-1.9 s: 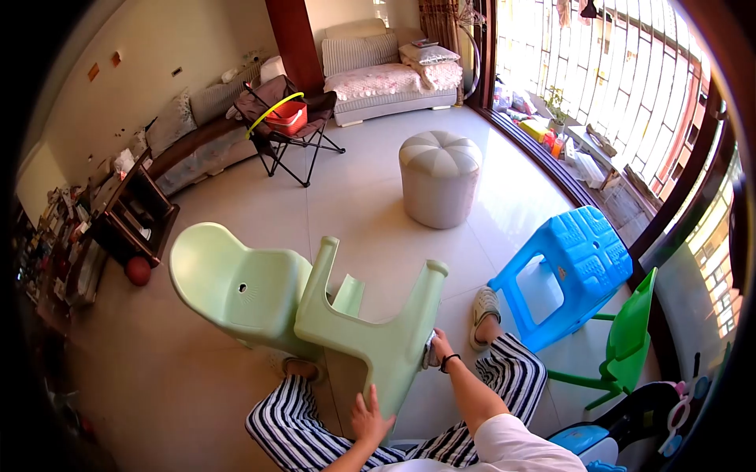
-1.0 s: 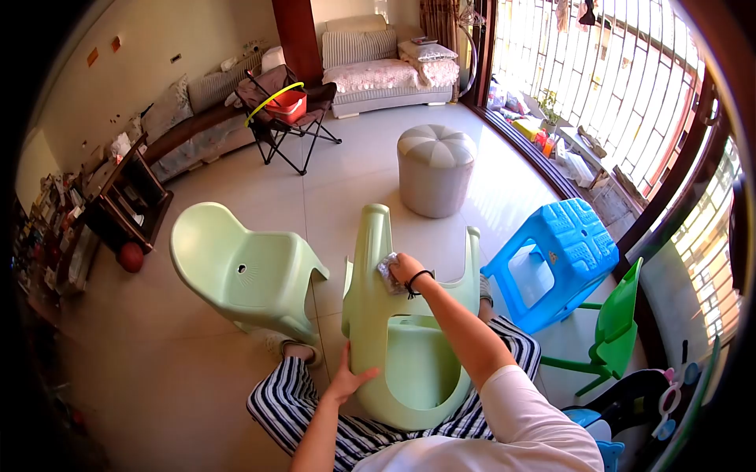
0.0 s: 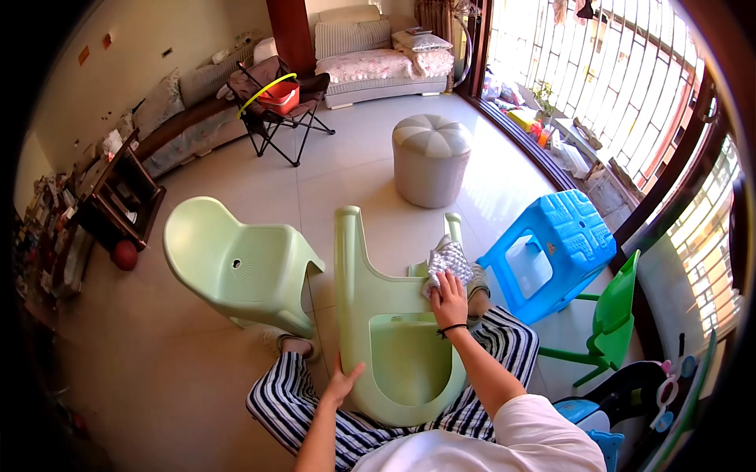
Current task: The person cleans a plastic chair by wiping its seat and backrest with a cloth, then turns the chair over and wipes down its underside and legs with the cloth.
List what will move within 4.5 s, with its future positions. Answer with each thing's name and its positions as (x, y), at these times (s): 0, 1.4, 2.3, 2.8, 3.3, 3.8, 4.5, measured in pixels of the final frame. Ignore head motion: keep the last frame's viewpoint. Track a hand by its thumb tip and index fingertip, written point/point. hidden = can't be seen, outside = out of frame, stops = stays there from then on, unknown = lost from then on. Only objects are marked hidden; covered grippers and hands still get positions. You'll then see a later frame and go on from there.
light green plastic chair: (399, 319) (407, 319) (410, 317) (398, 321) (386, 320) (377, 321) (369, 321)
grey patterned cloth: (449, 265) (411, 283) (381, 245) (448, 293) (431, 299) (437, 243) (434, 267)
left hand: (364, 366)/(344, 349) (377, 366)/(351, 346) (389, 346)/(352, 322) (376, 353)/(345, 330) (355, 353)/(325, 330) (334, 348)/(318, 316) (404, 375)/(393, 371)
right hand: (434, 290)/(439, 273) (382, 303)/(389, 289) (355, 276)/(350, 256) (431, 298)/(438, 279) (410, 310)/(414, 289) (426, 248)/(433, 231) (432, 270)/(439, 253)

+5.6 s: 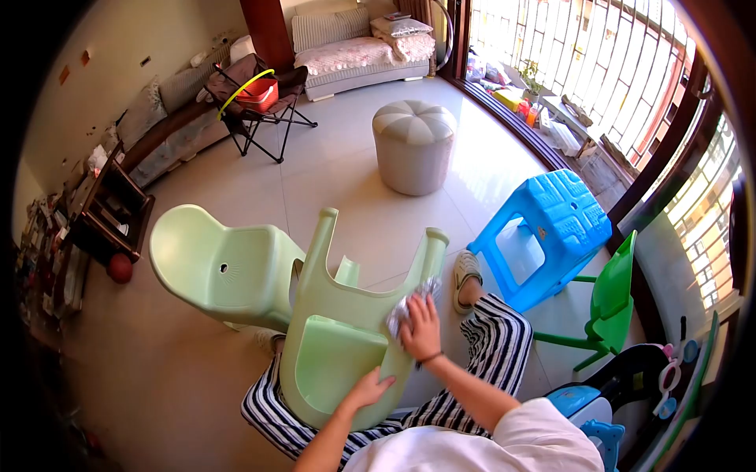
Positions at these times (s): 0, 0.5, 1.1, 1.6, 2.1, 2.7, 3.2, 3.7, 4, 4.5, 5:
grey patterned cloth: (411, 307) (430, 246) (423, 246) (405, 342) (415, 277) (432, 250) (410, 323) (321, 284) (376, 299) (426, 254) (406, 337)
left hand: (394, 378)/(389, 365) (394, 376)/(387, 367) (393, 377)/(387, 362) (394, 377)/(387, 361) (392, 375)/(385, 363) (395, 392)/(388, 375) (397, 390)/(392, 375) (399, 389)/(387, 371) (401, 390)/(397, 379) (397, 388)/(393, 378) (385, 375)/(390, 373)
right hand: (405, 322)/(410, 301) (425, 250)/(434, 231) (425, 244)/(441, 227) (407, 343)/(419, 321) (414, 277)/(429, 260) (421, 251)/(429, 235) (401, 332)/(406, 311) (301, 313)/(297, 299) (360, 330)/(348, 313) (420, 268)/(422, 249) (409, 356)/(401, 338)

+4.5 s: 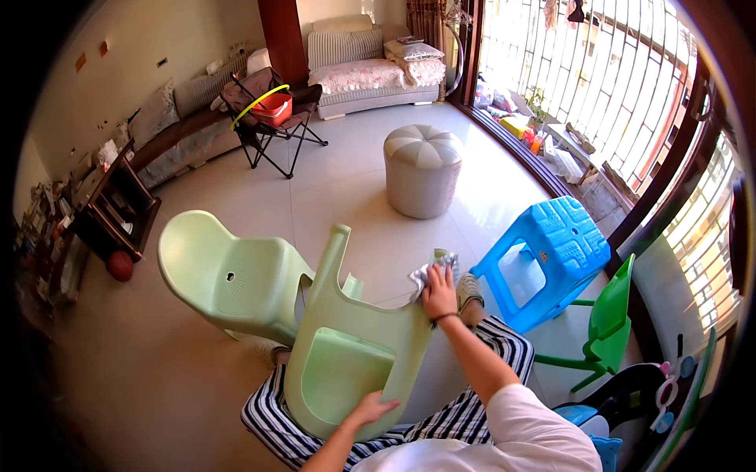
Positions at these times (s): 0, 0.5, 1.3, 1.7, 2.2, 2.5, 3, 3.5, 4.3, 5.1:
grey patterned cloth: (432, 274) (411, 352) (416, 336) (434, 269) (422, 351) (427, 305) (406, 361) (428, 293) (400, 357) (428, 301)
left hand: (399, 402)/(395, 393) (388, 389)/(392, 388) (393, 394)/(397, 393) (392, 394)/(395, 391) (393, 393)/(396, 390) (391, 394)/(394, 389) (367, 377)/(388, 385) (354, 373)/(387, 382) (357, 375)/(381, 381) (377, 383)/(389, 388)
right hand: (427, 287)/(429, 269) (413, 371)/(406, 353) (416, 352)/(414, 332) (434, 275)/(442, 260) (424, 352)/(431, 340) (424, 313)/(437, 294) (402, 378)/(404, 359) (421, 302)/(424, 285) (395, 391)/(379, 379) (428, 308)/(433, 291)

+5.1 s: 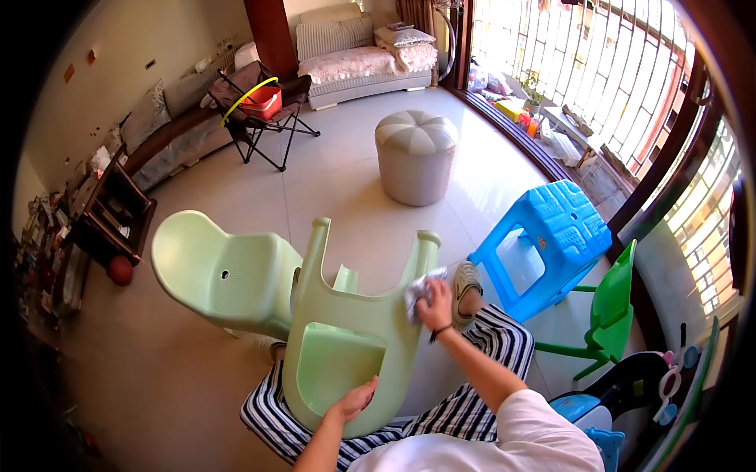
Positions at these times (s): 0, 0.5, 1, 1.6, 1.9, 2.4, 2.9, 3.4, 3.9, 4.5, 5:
grey patterned cloth: (423, 293) (417, 357) (394, 408) (424, 285) (412, 331) (427, 270) (430, 254) (432, 309) (426, 294) (406, 327) (328, 289)
left hand: (373, 378)/(386, 382) (375, 377)/(380, 376) (375, 377)/(380, 377) (389, 402)/(382, 384) stops
right hand: (423, 300)/(428, 282) (419, 343)/(424, 341) (397, 397)/(396, 400) (416, 293)/(421, 280) (407, 338)/(412, 323) (422, 274)/(431, 263) (428, 247)/(447, 249) (434, 293)/(437, 295) (415, 298)/(424, 287) (393, 343)/(398, 327) (318, 320)/(303, 309)

